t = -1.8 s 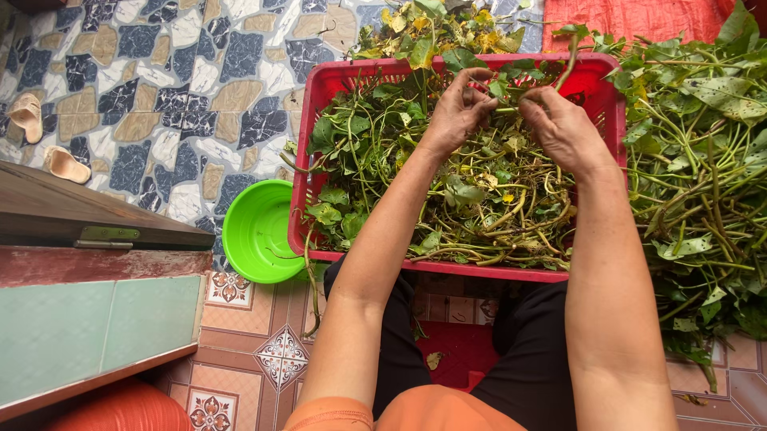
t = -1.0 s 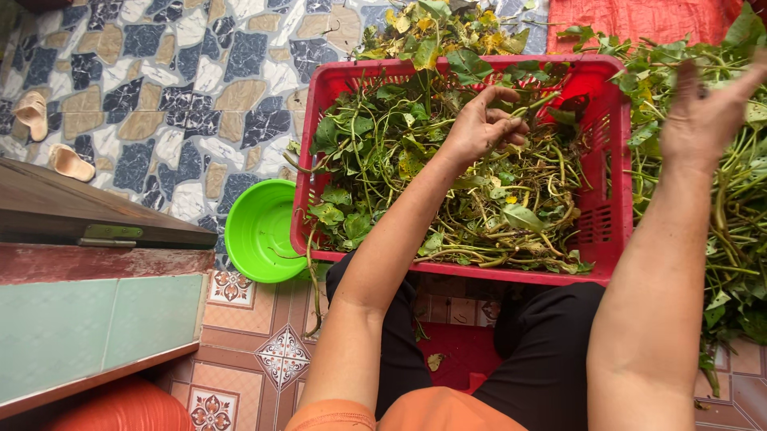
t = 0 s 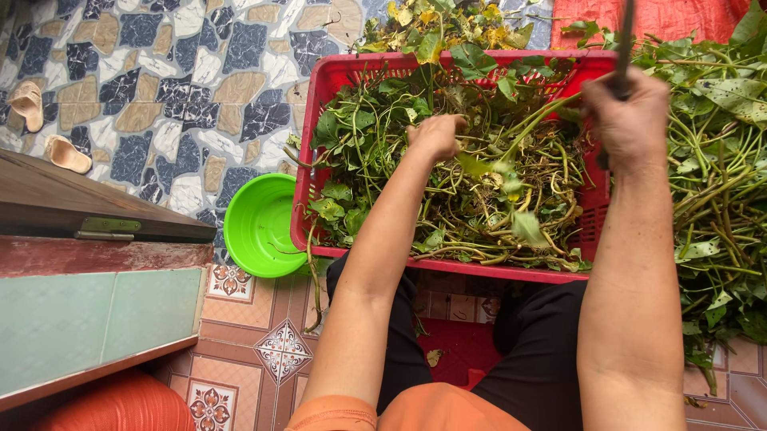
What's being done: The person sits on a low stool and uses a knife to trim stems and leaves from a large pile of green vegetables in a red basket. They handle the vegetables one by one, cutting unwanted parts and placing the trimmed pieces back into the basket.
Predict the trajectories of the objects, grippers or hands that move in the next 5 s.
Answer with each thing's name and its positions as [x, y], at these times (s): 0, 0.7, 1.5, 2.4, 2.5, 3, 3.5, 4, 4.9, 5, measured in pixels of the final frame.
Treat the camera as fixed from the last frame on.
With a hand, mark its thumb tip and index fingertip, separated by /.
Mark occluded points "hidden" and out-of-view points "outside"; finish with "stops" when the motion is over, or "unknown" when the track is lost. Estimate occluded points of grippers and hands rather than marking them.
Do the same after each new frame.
black-handled knife: [620, 74] [628, 94] [572, 101] [565, 82] [552, 83] [567, 78] [542, 77] [575, 73] [597, 83] [590, 84]
curved green vine stem: hidden hidden [527, 111] [526, 61] [526, 76] [510, 34] [528, 79] [535, 78] [541, 100] [541, 99]
left hand: [459, 144]/[464, 128] [454, 166]/[453, 167] [496, 115]/[483, 103] [489, 93]/[495, 87] [497, 100]/[501, 95] [484, 68]/[495, 74] [482, 86]/[491, 87] [485, 90]/[495, 91] [472, 129]/[470, 77] [511, 130]/[516, 74]
right hand: [583, 86]/[589, 90] [644, 58]/[628, 63] [576, 81]/[567, 88] [562, 86]/[570, 64] [549, 97]/[561, 63] [567, 78]/[576, 73] [551, 93]/[571, 74] [572, 71]/[583, 68] [604, 65]/[598, 85] [594, 66]/[589, 82]

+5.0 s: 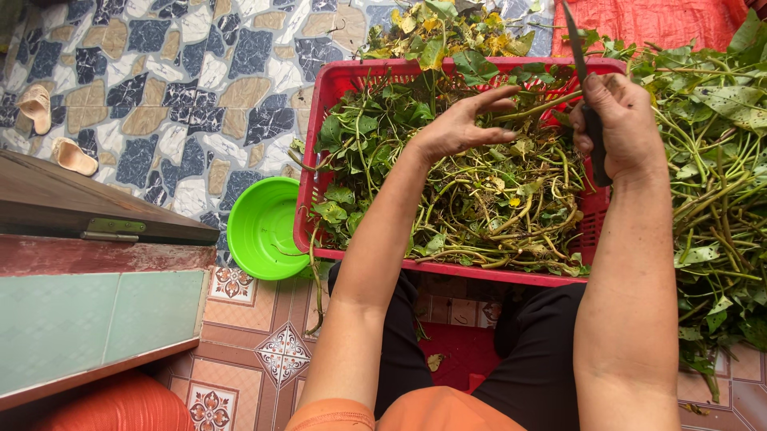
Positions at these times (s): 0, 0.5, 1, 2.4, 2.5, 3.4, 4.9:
black-handled knife: [586, 93] [527, 91] [619, 84] [540, 89] [538, 94] [554, 113] [621, 142]
curved green vine stem: [539, 108] [540, 62] [528, 75] hidden hidden hidden hidden
left hand: [510, 137]/[515, 84] [504, 91]/[511, 88] [495, 96]/[499, 94] [487, 75]/[497, 77] [502, 91]/[508, 88] [476, 158]/[482, 157] [538, 133]/[548, 123]
right hand: [590, 76]/[586, 91] [531, 108]/[549, 54] [626, 63]/[613, 52] [517, 121]/[518, 118] [517, 125]/[517, 119] [532, 116]/[536, 115] [620, 82]/[614, 94]

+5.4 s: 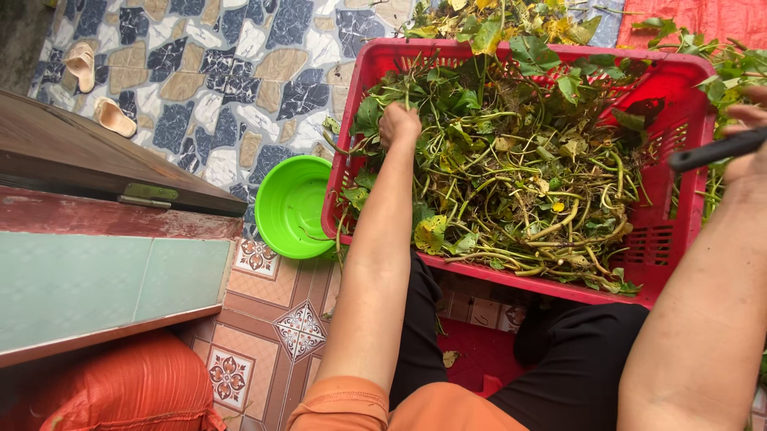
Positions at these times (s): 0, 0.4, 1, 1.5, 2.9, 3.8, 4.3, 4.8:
black-handled knife: [737, 145] [646, 90] [635, 101] [626, 104] [672, 95] [600, 86] hidden hidden
long leafy vine stem: [407, 96] [507, 47] [596, 62] [600, 95] [586, 99] [578, 75] [551, 124] [578, 114]
left hand: [414, 110]/[404, 109] [501, 63]/[501, 54] [551, 103]/[552, 97] [575, 115]/[585, 94] [505, 115]/[511, 77] [546, 95]/[552, 98] [569, 121]/[573, 119] [572, 125]/[576, 117]
right hand: outside/[745, 76] [661, 63]/[650, 52] [645, 77]/[630, 65] [643, 81]/[612, 92] [705, 68]/[666, 93] [604, 90]/[656, 41] outside [591, 107]/[597, 94]

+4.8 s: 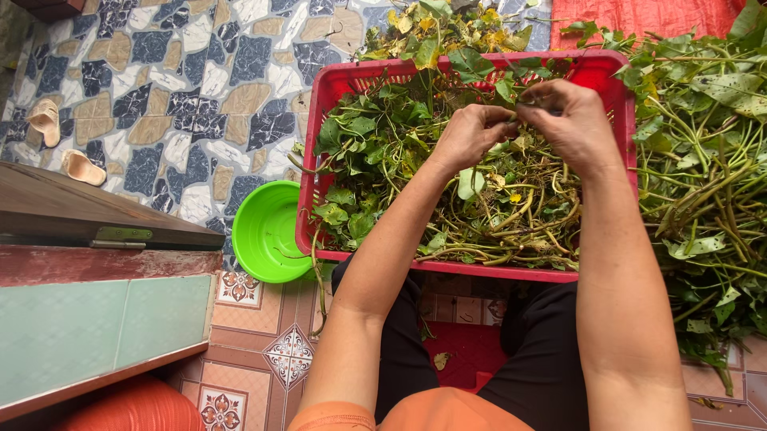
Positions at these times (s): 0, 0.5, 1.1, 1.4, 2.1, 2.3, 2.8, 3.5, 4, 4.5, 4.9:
black-handled knife: hidden hidden [590, 99] [578, 128] [665, 100] [637, 97] [724, 143] [620, 97] [586, 94] [490, 97] [530, 103]
long leafy vine stem: [515, 117] [691, 73] hidden hidden hidden hidden hidden hidden hidden hidden hidden
sprig with broad green leaf: hidden hidden hidden [579, 143] [619, 111] [613, 95] hidden hidden hidden hidden hidden
thick woody vine stem: hidden hidden hidden hidden hidden hidden hidden [539, 38] [522, 76] [501, 59] [494, 62]
left hand: [513, 128]/[516, 120] [464, 117]/[471, 109] [507, 158]/[510, 157] [527, 138]/[531, 136] [585, 122]/[585, 117] [594, 109]/[592, 104] [538, 211]/[515, 200] [529, 69]/[530, 62] [507, 128]/[513, 123] [494, 110]/[491, 103] [495, 104]/[494, 98]
right hand: [524, 110]/[527, 98] [707, 54]/[718, 47] [596, 106]/[592, 109] [572, 153]/[587, 134] [643, 103]/[645, 100] [616, 102]/[623, 94] [749, 105]/[727, 113] [651, 68]/[617, 62] [603, 72]/[573, 60] [492, 117]/[512, 72] [527, 86]/[520, 68]

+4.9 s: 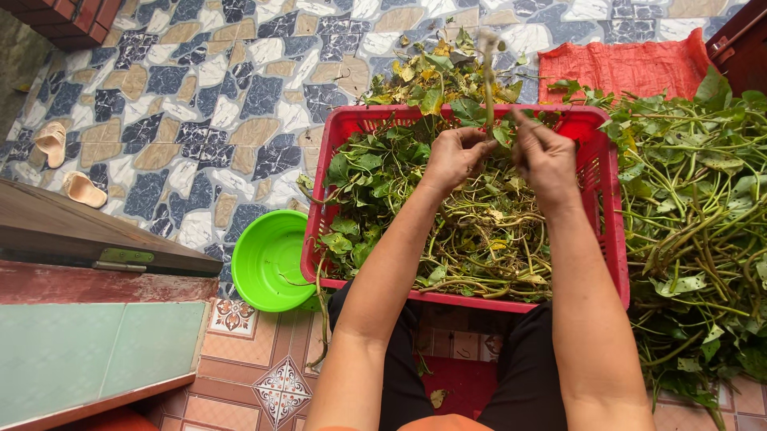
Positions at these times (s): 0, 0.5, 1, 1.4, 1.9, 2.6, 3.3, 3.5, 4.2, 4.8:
black-handled knife: [523, 144] [534, 151] [526, 131] [501, 122] [522, 140] [487, 125] [529, 108] [534, 111] [540, 114] [508, 146]
thick woody vine stem: [489, 108] [498, 116] [505, 116] [504, 114] [489, 125] [487, 127] [498, 131] [499, 133] [506, 141] [482, 132]
left hand: [490, 144]/[489, 139] [491, 145]/[496, 144] [498, 138]/[501, 135] [491, 140]/[497, 141] [482, 137]/[491, 143] [484, 137]/[490, 144] [486, 154]/[481, 153] [486, 155]/[482, 156] [481, 153]/[481, 153] [472, 144]/[479, 151]
right hand: [519, 129]/[513, 113] [535, 123]/[526, 106] [532, 125]/[519, 106] [500, 136]/[508, 105] [527, 126]/[515, 117] [500, 139]/[506, 108] [529, 127]/[560, 87] [537, 131]/[554, 97] [547, 122]/[549, 105] [513, 135]/[502, 114]

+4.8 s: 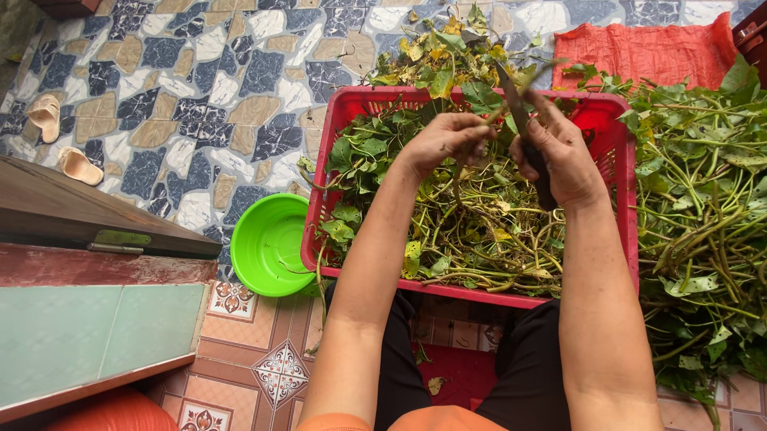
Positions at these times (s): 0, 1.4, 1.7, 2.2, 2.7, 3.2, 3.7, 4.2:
black-handled knife: [525, 132] [610, 110] [532, 119] [552, 118] [658, 92] [576, 148] [584, 144] [607, 116]
thick woody vine stem: [497, 115] [508, 101] [529, 110] [532, 133] [586, 164] [542, 121] [556, 101] [570, 95]
left hand: [485, 127]/[492, 135] [508, 124]/[516, 122] [507, 145]/[515, 147] [496, 145]/[498, 141] [547, 180]/[552, 172] [517, 129]/[522, 122] [531, 147]/[531, 137] [516, 170]/[519, 163]
right hand: [532, 119]/[521, 96] [612, 94]/[605, 105] [534, 131]/[563, 78] [555, 131]/[573, 124] [661, 101]/[677, 108] [578, 117]/[559, 105] [589, 95]/[574, 82] [620, 89]/[601, 76]

